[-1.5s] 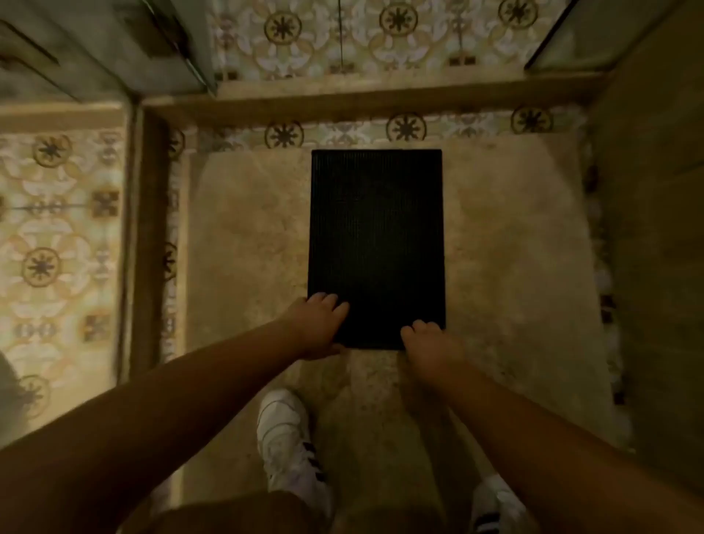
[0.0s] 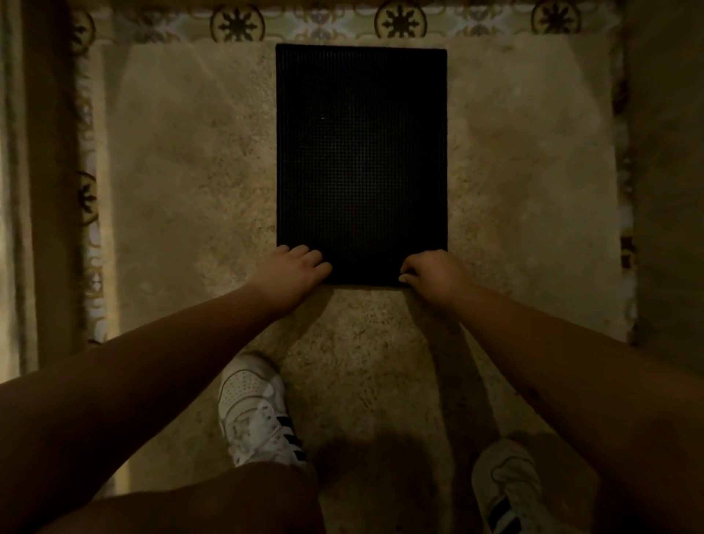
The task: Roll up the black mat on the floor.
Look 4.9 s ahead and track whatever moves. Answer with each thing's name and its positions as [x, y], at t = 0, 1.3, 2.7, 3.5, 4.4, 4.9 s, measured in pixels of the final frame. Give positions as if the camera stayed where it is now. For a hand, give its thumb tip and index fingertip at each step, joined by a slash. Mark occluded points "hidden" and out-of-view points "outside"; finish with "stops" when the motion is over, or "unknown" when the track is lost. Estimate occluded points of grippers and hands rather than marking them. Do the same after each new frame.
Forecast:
left hand: [306, 281]/[320, 271] [312, 265]/[324, 259] [313, 266]/[325, 253] [316, 259]/[327, 238] [315, 248]/[324, 236] [330, 259]/[325, 243]
right hand: [402, 276]/[403, 276] [415, 272]/[414, 266] [409, 266]/[415, 257] [407, 260]/[402, 250] [409, 252]/[404, 239] [403, 263]/[400, 245]

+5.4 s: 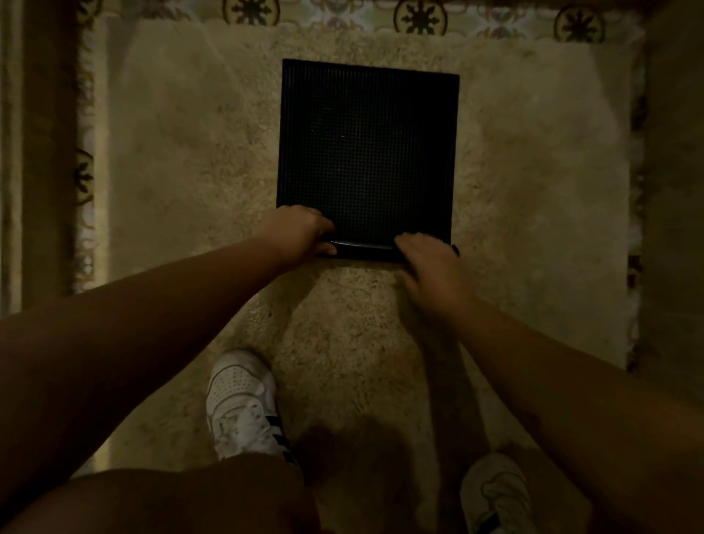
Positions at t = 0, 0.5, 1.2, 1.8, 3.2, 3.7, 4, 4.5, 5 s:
black rubber mat: [367, 164] [368, 160] [368, 156] [367, 155] [353, 181] [352, 178] [360, 186] [357, 207] [356, 207]
left hand: [333, 250]/[332, 233] [326, 259]/[333, 221] [348, 274]/[340, 206] [322, 230]/[346, 208] [356, 266]/[353, 201] [329, 246]/[337, 198] [317, 248]/[334, 201] [346, 291]/[350, 228] [344, 298]/[358, 227]
right hand: [399, 270]/[402, 234] [388, 277]/[397, 215] [385, 274]/[402, 207] [422, 232]/[402, 208] [402, 255]/[401, 204] [423, 230]/[405, 213] [412, 253]/[408, 240] [405, 270]/[398, 232] [405, 267]/[406, 236]

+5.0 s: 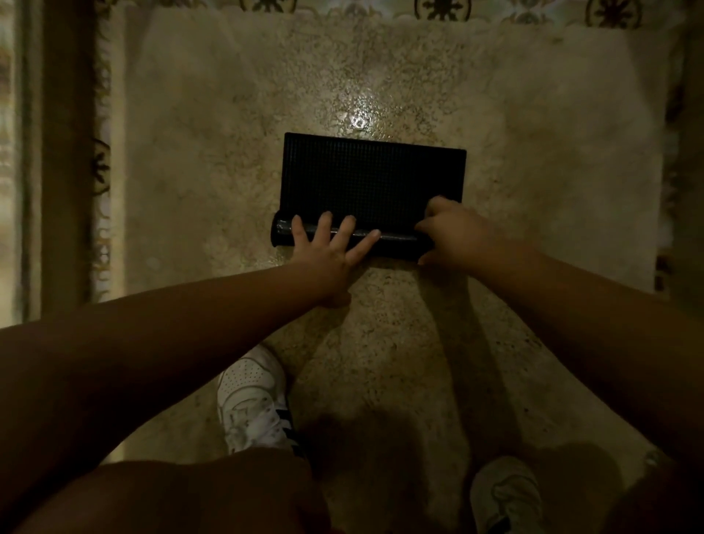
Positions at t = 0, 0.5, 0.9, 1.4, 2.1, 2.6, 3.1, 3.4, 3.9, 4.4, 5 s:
black rubber mat: [371, 200] [374, 195] [373, 188] [375, 184] [375, 178] [377, 166] [380, 155] [380, 163] [377, 221] [372, 205] [368, 206]
left hand: [357, 293]/[373, 221] [362, 267]/[367, 199] [360, 248]/[356, 179] [356, 254]/[347, 187] [352, 237]/[350, 172] [356, 200]/[354, 133] [336, 165]/[348, 122] [337, 167]/[344, 139] [339, 237]/[342, 194] [311, 233]/[318, 178] [290, 227]/[289, 187]
right hand: [419, 263]/[421, 231] [398, 257]/[417, 201] [400, 245]/[419, 172] [396, 249]/[412, 179] [393, 247]/[411, 175] [402, 206]/[420, 146] [424, 185]/[419, 134] [423, 188]/[421, 158] [420, 246]/[411, 189] [434, 230]/[426, 179] [439, 219]/[436, 175]

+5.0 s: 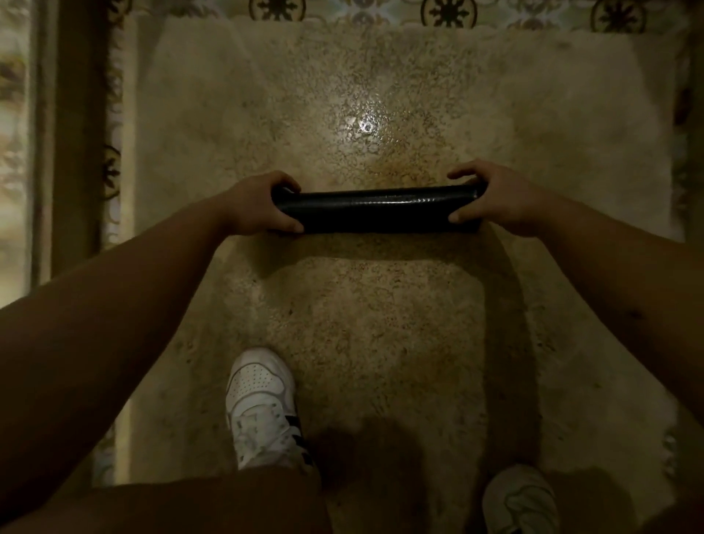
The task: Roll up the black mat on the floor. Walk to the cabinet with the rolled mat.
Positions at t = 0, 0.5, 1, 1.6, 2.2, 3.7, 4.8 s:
black rubber mat: [378, 209] [364, 183] [367, 184] [378, 135] hidden hidden hidden
left hand: [300, 230]/[299, 191] [286, 179]/[277, 163] [270, 159]/[274, 134] [254, 118]/[252, 95] unknown
right hand: [449, 221]/[446, 178] [445, 167]/[445, 158] [450, 182]/[448, 168] [495, 123]/[499, 112] unknown

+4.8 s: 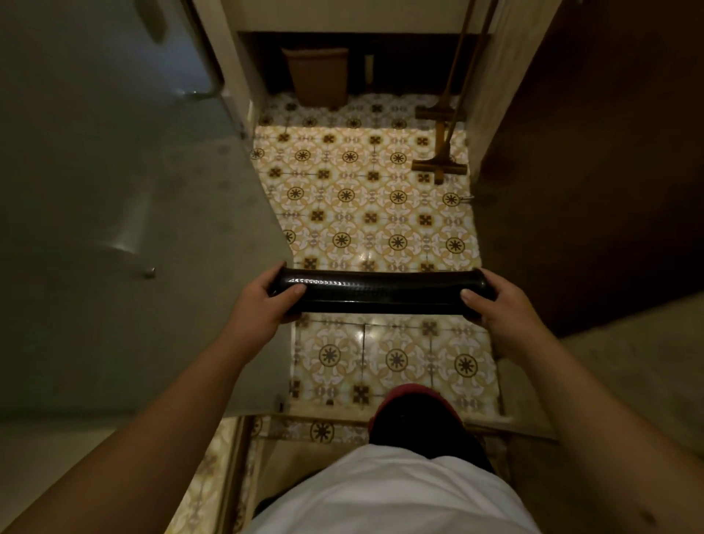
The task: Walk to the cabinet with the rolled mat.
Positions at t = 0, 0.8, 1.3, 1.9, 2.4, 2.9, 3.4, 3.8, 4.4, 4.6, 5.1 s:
black rubber mat: [381, 292] [362, 151] [345, 103] [328, 47] [269, 43] [219, 39] [171, 15] [125, 23] [73, 2] outside outside
left hand: [299, 286]/[287, 262] [302, 148]/[291, 143] [292, 102]/[284, 107] [285, 53]/[285, 46] [234, 59]/[221, 62] [191, 56]/[183, 50] [153, 28]/[147, 29] [96, 36]/[85, 49] [26, 4]/[16, 13] outside/[17, 0] outside
right hand: [460, 291]/[467, 268] [419, 142]/[417, 136] [391, 85]/[398, 79] [363, 28]/[369, 26] [293, 13]/[295, 8] [235, 17]/[234, 20] outside [144, 5]/outside outside outside outside

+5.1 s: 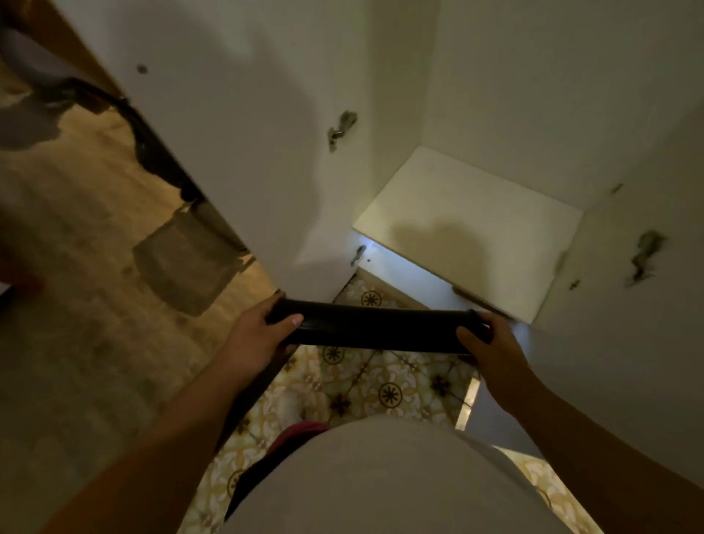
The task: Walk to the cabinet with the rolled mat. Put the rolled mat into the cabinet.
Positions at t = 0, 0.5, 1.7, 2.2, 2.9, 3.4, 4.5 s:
black rubber mat: [381, 328] [411, 277] [408, 280] [411, 292] [404, 278] [399, 266] [384, 243]
left hand: [300, 314]/[303, 299] [352, 236]/[357, 217] [368, 255]/[374, 241] [384, 276]/[385, 268] [377, 270]/[375, 260] [374, 273]/[370, 264] [375, 268]/[364, 256]
right hand: [457, 327]/[469, 315] [487, 315]/[501, 308] [455, 303]/[467, 304] [440, 304]/[448, 306] [432, 285]/[439, 285] [394, 268]/[406, 271] [380, 251]/[386, 248]

